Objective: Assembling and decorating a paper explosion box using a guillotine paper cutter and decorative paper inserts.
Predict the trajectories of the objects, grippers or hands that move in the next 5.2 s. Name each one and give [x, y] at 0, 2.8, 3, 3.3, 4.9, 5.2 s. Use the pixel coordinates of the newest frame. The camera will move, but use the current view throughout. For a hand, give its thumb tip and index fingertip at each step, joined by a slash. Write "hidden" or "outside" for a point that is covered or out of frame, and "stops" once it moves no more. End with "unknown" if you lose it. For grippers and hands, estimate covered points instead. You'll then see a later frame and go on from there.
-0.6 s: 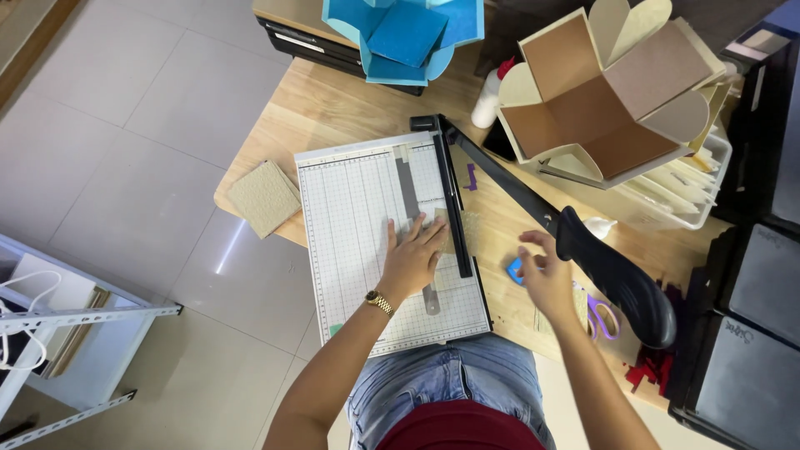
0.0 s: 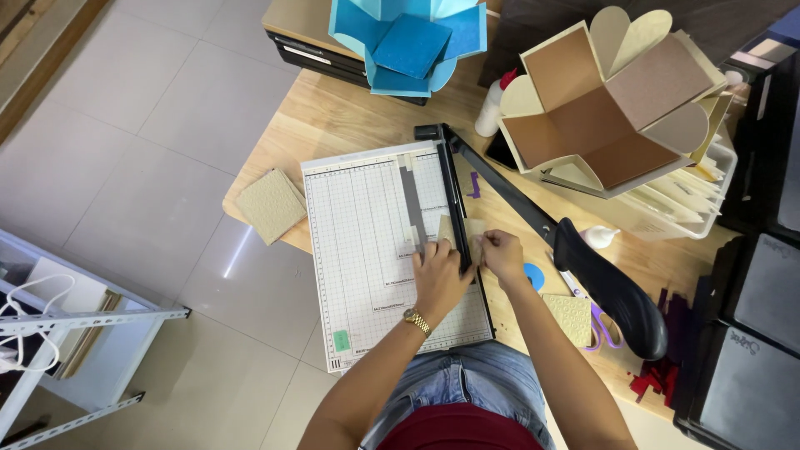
gold embossed paper square: [460, 240] [338, 219] [337, 217] [362, 218] [410, 277] [415, 279]
left hand: [475, 270]/[457, 266] [328, 260]/[322, 262] [332, 258]/[325, 261] [354, 257]/[341, 260] [371, 274]/[332, 234] [370, 279]/[334, 239]

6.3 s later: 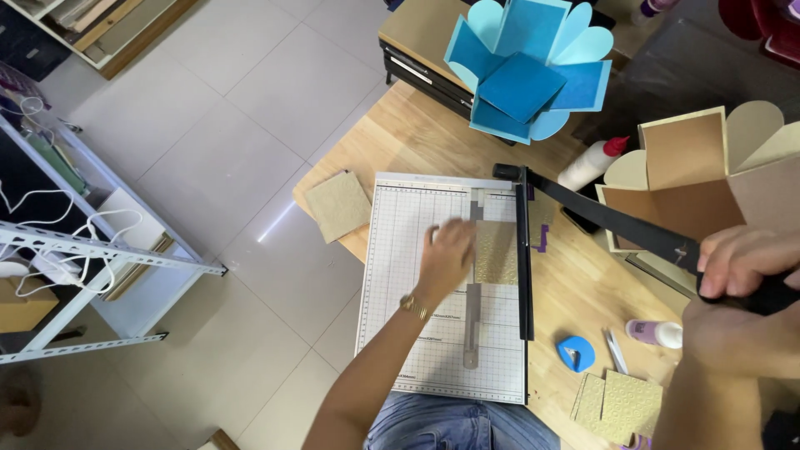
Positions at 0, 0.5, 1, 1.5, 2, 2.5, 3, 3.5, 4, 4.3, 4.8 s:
black blade arm of paper cutter: [675, 250] [680, 249] [689, 253] [690, 252] [686, 257] [688, 264] [689, 267] [694, 272] [697, 275] [695, 279] [651, 319]
gold embossed paper square: [495, 252] [507, 223] stops
left hand: [472, 248]/[483, 226] [494, 245]/[502, 215] [497, 239]/[498, 207] [504, 258]/[501, 219] [491, 236]/[484, 250] [486, 243]/[490, 245] [483, 243]/[494, 246] [482, 250]/[492, 247] [484, 247]/[496, 247] [496, 251]/[499, 243] [498, 249]/[498, 238]
right hand: [664, 261]/[750, 297] outside/[780, 293] outside/[760, 300] outside/[779, 294] outside/[770, 297] outside/[725, 309] outside/[743, 315] outside/[797, 315] outside outside outside/[743, 420]

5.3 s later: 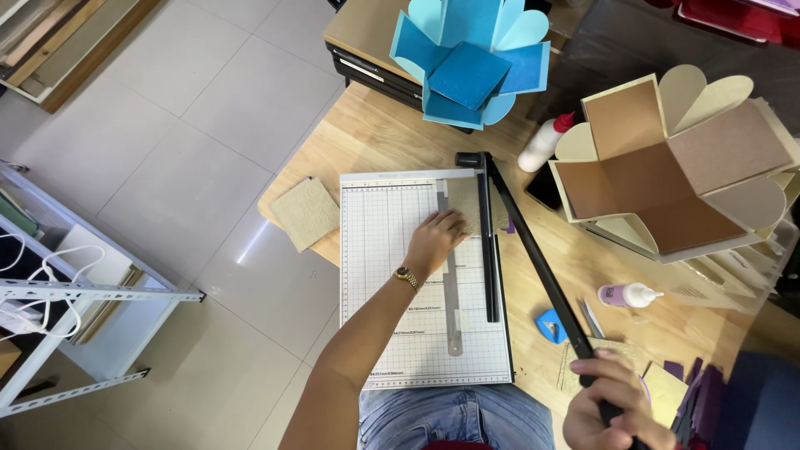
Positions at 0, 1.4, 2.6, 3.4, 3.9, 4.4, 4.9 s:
black blade arm of paper cutter: [569, 319] [568, 323] [608, 275] [602, 289] [606, 275] [617, 278] [617, 279]
left hand: [468, 236]/[466, 224] [470, 234]/[473, 218] [457, 213]/[464, 186] [462, 217]/[455, 194] stops
right hand: [629, 447]/[620, 416] [581, 402]/[590, 394] [650, 337]/[668, 298] [636, 354]/[653, 319] [651, 332]/[666, 308] [699, 365]/[730, 343] [690, 337]/[694, 329]

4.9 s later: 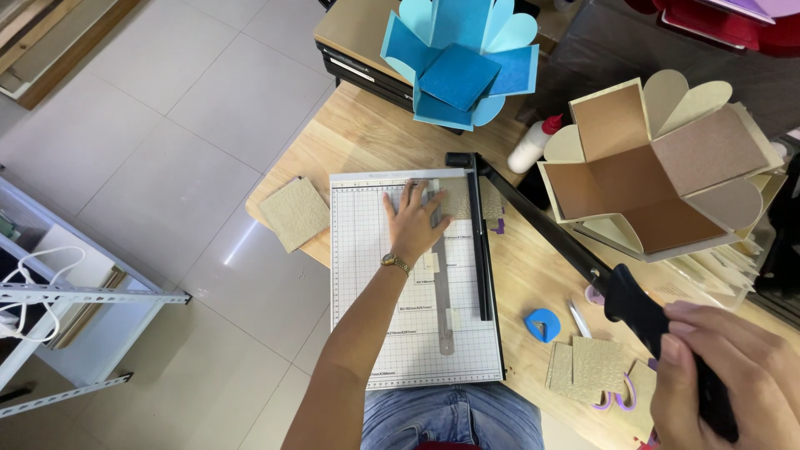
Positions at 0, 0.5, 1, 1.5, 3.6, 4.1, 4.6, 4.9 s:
black blade arm of paper cutter: [602, 279] [605, 278] [605, 278] [605, 278] [594, 286] [575, 317] [564, 335] [586, 283]
right hand: [672, 335]/[676, 327] [690, 293]/[681, 273] [491, 202]/[494, 201] [489, 202]/[490, 201] [654, 326]/[652, 296] unknown

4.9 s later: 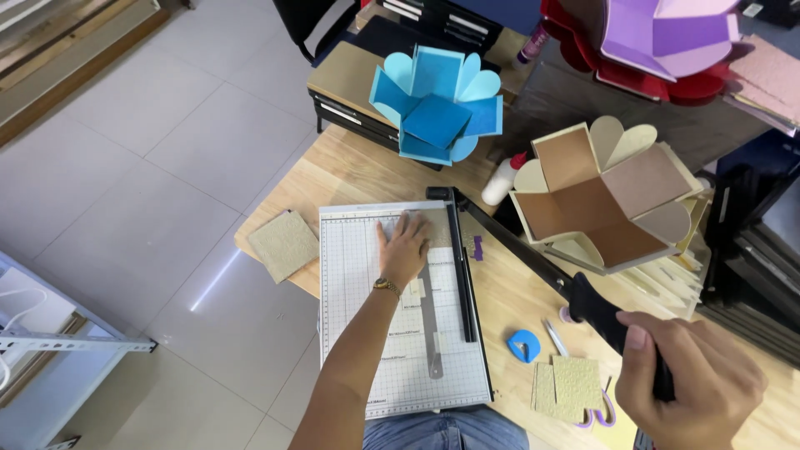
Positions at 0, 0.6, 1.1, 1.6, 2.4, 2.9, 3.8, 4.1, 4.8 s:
black blade arm of paper cutter: [569, 288] [572, 286] [579, 252] [577, 255] [579, 261] [579, 259] [581, 260] [580, 259] [574, 257]
gold embossed paper square: [438, 229] [439, 238] [437, 245] [434, 229] [436, 231] [436, 228] [442, 259] [444, 264] [426, 272]
left hand: [430, 241]/[432, 225] [441, 254]/[442, 230] [442, 282]/[448, 255] [438, 256]/[436, 243] [430, 242]/[429, 225] [433, 240]/[423, 226] [430, 259]/[442, 235] [458, 276]/[439, 255] [420, 266]/[417, 241]
right hand: [645, 322]/[621, 319] [668, 327]/[631, 321] [680, 264]/[641, 260] [680, 271]/[643, 263] [680, 282]/[642, 282] [676, 283]/[642, 276] [664, 294]/[658, 272] [646, 308]/[673, 290] [645, 328]/[705, 281]

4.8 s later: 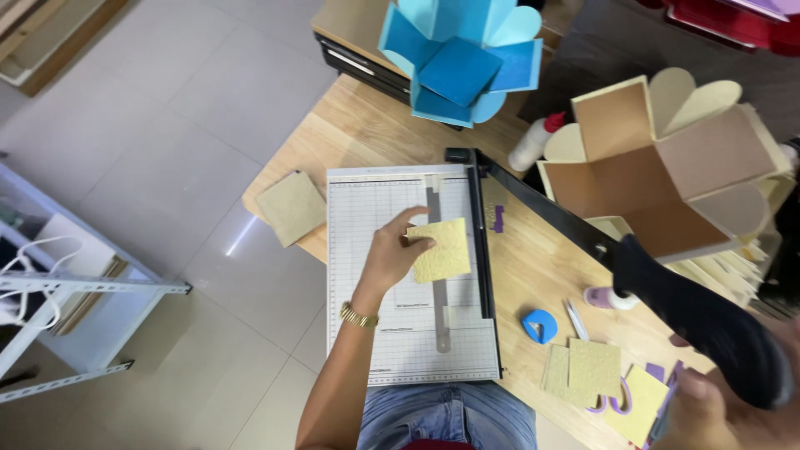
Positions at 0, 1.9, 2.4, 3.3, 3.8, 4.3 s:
black blade arm of paper cutter: [612, 255] hidden [625, 262] [616, 274] stops
gold embossed paper square: [440, 250] [422, 242] [455, 227] [457, 203] stops
left hand: [433, 242]/[432, 215] [411, 253]/[409, 229] [449, 234]/[459, 206] [449, 214]/[452, 191] [450, 214]/[455, 189] [443, 213]/[456, 188]

